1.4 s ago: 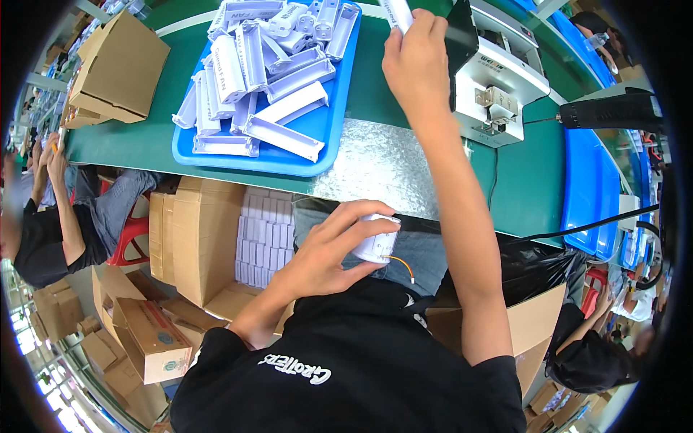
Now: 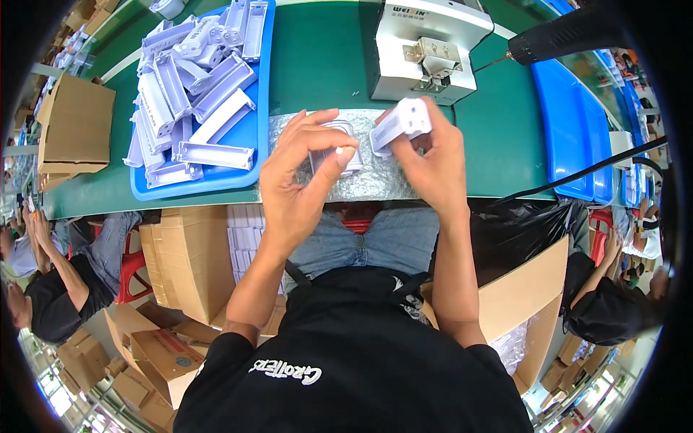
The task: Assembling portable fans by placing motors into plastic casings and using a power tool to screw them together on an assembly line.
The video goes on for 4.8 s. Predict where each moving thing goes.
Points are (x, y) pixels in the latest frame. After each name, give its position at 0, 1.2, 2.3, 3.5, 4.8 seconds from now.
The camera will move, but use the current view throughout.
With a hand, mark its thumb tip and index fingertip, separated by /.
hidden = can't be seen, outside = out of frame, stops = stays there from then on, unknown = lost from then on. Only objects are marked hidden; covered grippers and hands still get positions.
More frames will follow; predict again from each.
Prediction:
white round fan motor housing: (334, 152) (331, 156) (338, 157) (343, 162) (373, 145)
white Speed FAN handle casing: (400, 123) (398, 111) (389, 138) (396, 144) (384, 108)
left hand: (349, 154)/(349, 146) (361, 169)/(347, 123) (369, 174)/(358, 118) (369, 175)/(361, 127) (386, 165)/(377, 118)
right hand: (391, 132)/(393, 115) (385, 120)/(392, 92) (377, 144)/(378, 118) (374, 189)/(380, 196) unknown

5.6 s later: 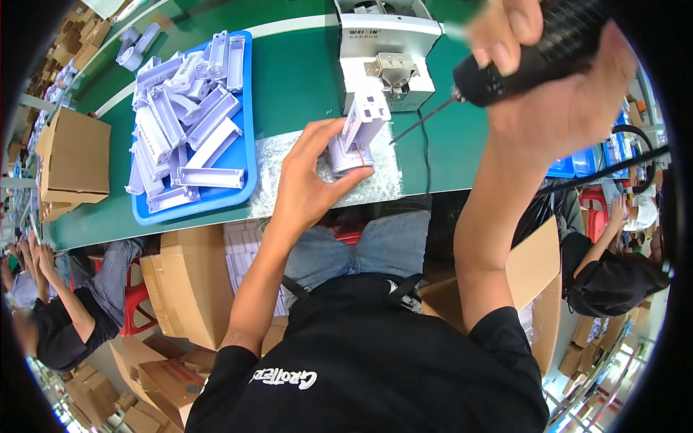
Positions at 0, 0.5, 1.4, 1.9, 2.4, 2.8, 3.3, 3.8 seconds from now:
black electric screwdriver: (536, 54) (491, 56) (546, 40) (446, 16) (475, 36) (501, 58) (470, 57) (548, 48)

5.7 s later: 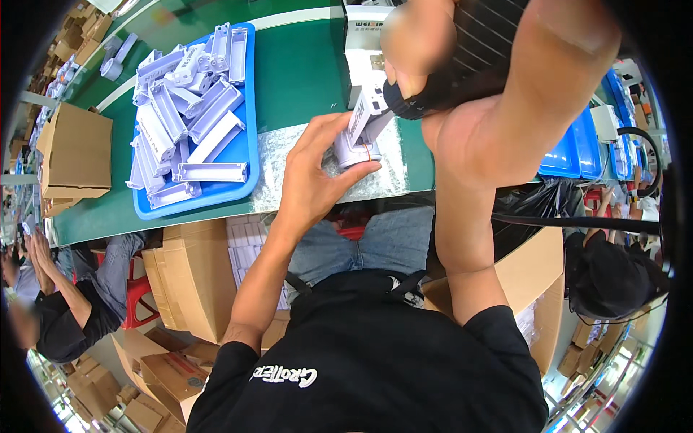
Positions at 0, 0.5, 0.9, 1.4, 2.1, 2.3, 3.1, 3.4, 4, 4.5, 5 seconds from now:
white round fan motor housing: (356, 150) (356, 155) (301, 82) (176, 20) (96, 85) stops
white Speed FAN handle casing: (368, 115) (381, 115) (321, 18) (178, 1) (107, 66) stops
black electric screwdriver: (471, 54) (592, 127) (556, 82) (555, 112) (562, 118) (548, 87) outside stops
white round fan motor housing: outside outside outside outside outside outside (360, 295) (294, 200) (297, 147) (304, 157) (308, 158)
white Speed FAN handle casing: (213, 172) (213, 172) (213, 172) (213, 172) (213, 172) (213, 172) (208, 168) (336, 77) (404, 100) (383, 99) (365, 96)
left hand: (373, 168)/(352, 118) (377, 168)/(357, 118) (325, 118)/(302, 56) (192, 10)/(183, 28) outside outside (371, 299)/(385, 276) (342, 192)/(328, 169) (345, 146)/(348, 130) (349, 151)/(344, 145) (350, 151)/(351, 141)

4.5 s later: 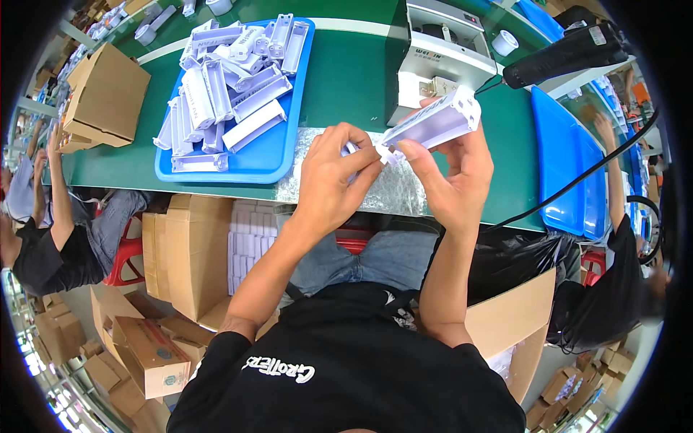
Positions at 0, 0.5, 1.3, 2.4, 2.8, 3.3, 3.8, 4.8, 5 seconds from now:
white round fan motor housing: (350, 158) (350, 160) (350, 163) (379, 159) (378, 158) (378, 161) (387, 160) (408, 153) (411, 168)
white Speed FAN handle casing: (432, 126) (417, 118) (402, 132) (418, 151) (417, 159) (418, 162) (417, 146) (427, 132) (419, 153)
left hand: (380, 165)/(377, 157) (382, 165)/(386, 155) (382, 194)/(379, 130) (397, 192)/(400, 135) (396, 191)/(394, 136) (396, 190)/(399, 138) (396, 182)/(394, 139) (397, 177)/(403, 133) (391, 188)/(399, 146)
right hand: (395, 140)/(424, 105) (396, 137)/(422, 99) (386, 152)/(405, 125) (399, 174)/(408, 141) (400, 172)/(410, 138) (404, 176)/(411, 143) (406, 165)/(431, 133) (414, 172)/(420, 149) (407, 180)/(416, 168)

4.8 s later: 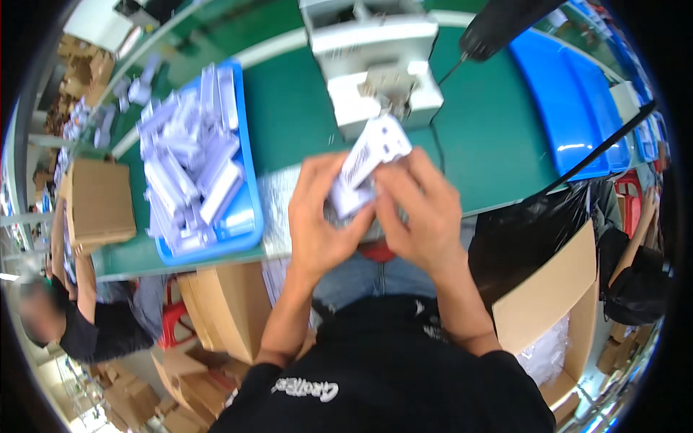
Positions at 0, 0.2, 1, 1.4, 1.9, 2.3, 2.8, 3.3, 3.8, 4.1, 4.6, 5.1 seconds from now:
black electric screwdriver: (507, 19) (507, 19) (507, 19) (507, 19) (539, 44) (550, 50) (437, 14) (567, 72) (530, 65) (546, 85) stops
white round fan motor housing: (349, 198) (344, 214) (360, 215) (345, 215) (323, 206) (358, 187) stops
white Speed FAN handle casing: (375, 150) (376, 175) (390, 169) (373, 197) (272, 192) (347, 160) (352, 152) (378, 143) (379, 144) (382, 145) stops
left hand: (368, 204)/(355, 158) (367, 217)/(356, 173) (386, 215)/(369, 174) (366, 226)/(345, 183) (340, 224)/(298, 179) (368, 205)/(343, 164) (372, 205)/(346, 155) (379, 204)/(350, 150) stops
right hand: (379, 199)/(371, 176) (378, 207)/(380, 194) (414, 203)/(417, 198) (380, 259)/(380, 251) (553, 58)/(520, 11) unknown

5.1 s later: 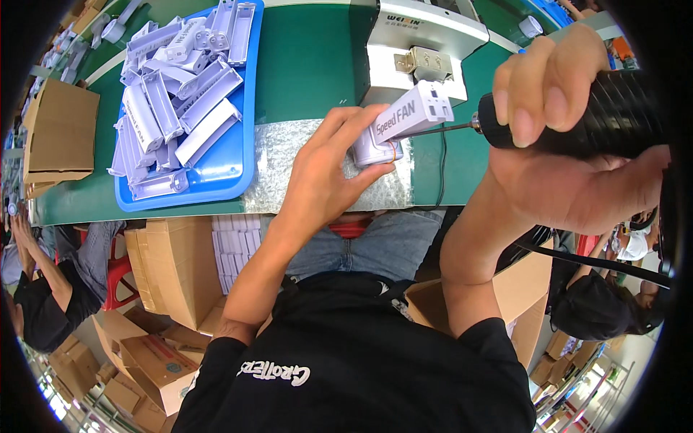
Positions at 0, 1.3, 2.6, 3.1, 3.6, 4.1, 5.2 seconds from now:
black electric screwdriver: (579, 113) (562, 53) (525, 64) (547, 32) (560, 59) (558, 82) (612, 183)
white round fan motor housing: (376, 148) (372, 149) (375, 149) (373, 147) (377, 149) (377, 147) (364, 158)
white Speed FAN handle casing: (413, 113) (387, 113) (395, 110) (385, 110) (394, 111) (396, 106) (389, 119)
left hand: (387, 172)/(380, 111) (380, 170)/(370, 112) (384, 168)/(375, 109) (381, 169)/(373, 110) (382, 169)/(376, 110) (386, 168)/(376, 105) (380, 186)/(367, 116)

